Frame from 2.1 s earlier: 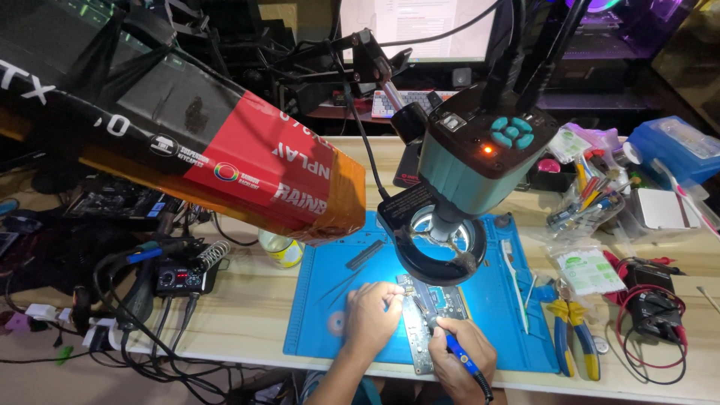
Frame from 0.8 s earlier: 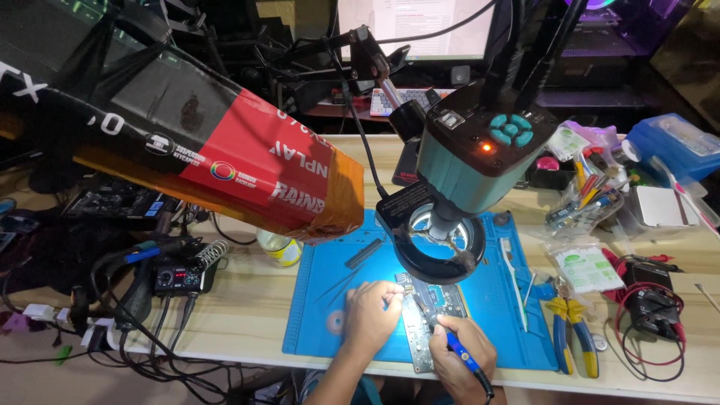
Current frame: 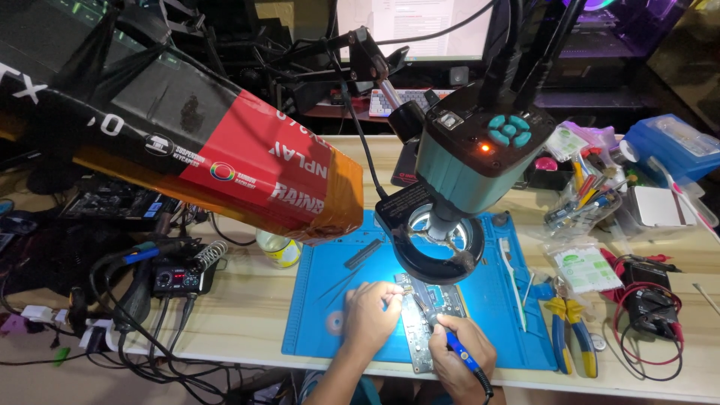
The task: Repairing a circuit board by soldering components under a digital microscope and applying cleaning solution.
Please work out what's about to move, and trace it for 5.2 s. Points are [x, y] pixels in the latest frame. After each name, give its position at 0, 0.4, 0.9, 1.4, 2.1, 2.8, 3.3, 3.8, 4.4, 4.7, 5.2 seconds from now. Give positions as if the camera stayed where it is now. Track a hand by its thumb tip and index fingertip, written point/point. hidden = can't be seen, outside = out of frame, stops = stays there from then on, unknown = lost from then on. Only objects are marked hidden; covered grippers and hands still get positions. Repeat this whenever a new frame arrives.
left hand: [393, 299]/[402, 295] [393, 299]/[401, 294] [390, 298]/[400, 294] [389, 299]/[399, 293] [394, 299]/[393, 302] [384, 302]/[382, 308] [388, 296]/[391, 304] [389, 296]/[390, 306] [391, 295]/[384, 308] [395, 299]/[384, 310] [385, 297]/[393, 296]

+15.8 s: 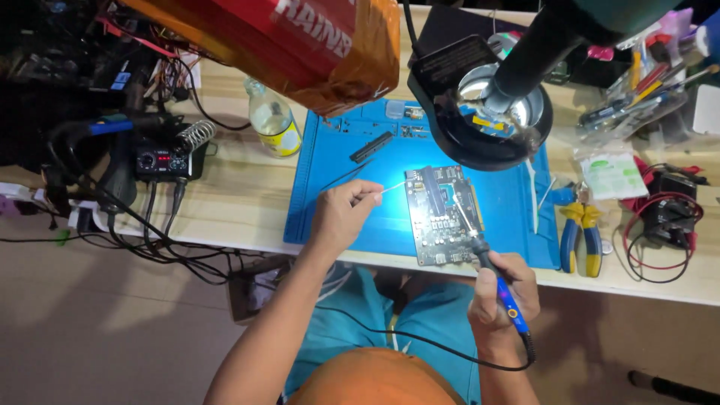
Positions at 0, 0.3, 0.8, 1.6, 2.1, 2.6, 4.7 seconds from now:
blue soldering iron: [493, 273] [481, 274] [524, 302] [499, 308] [467, 303] [463, 284] outside
desoldering wick spool with braid: [380, 191] [370, 198] [351, 213] [352, 187] [365, 182] hidden [301, 198]
left hand: [377, 196]/[382, 190] [365, 204]/[368, 198] [343, 206]/[346, 201] [340, 186]/[340, 183] [364, 188]/[359, 185] [344, 164]/[333, 148] outside
right hand: [489, 270]/[496, 256] [471, 275]/[480, 261] [515, 315]/[527, 297] [487, 317]/[498, 300] [466, 321]/[467, 295] [462, 315]/[452, 287] unknown

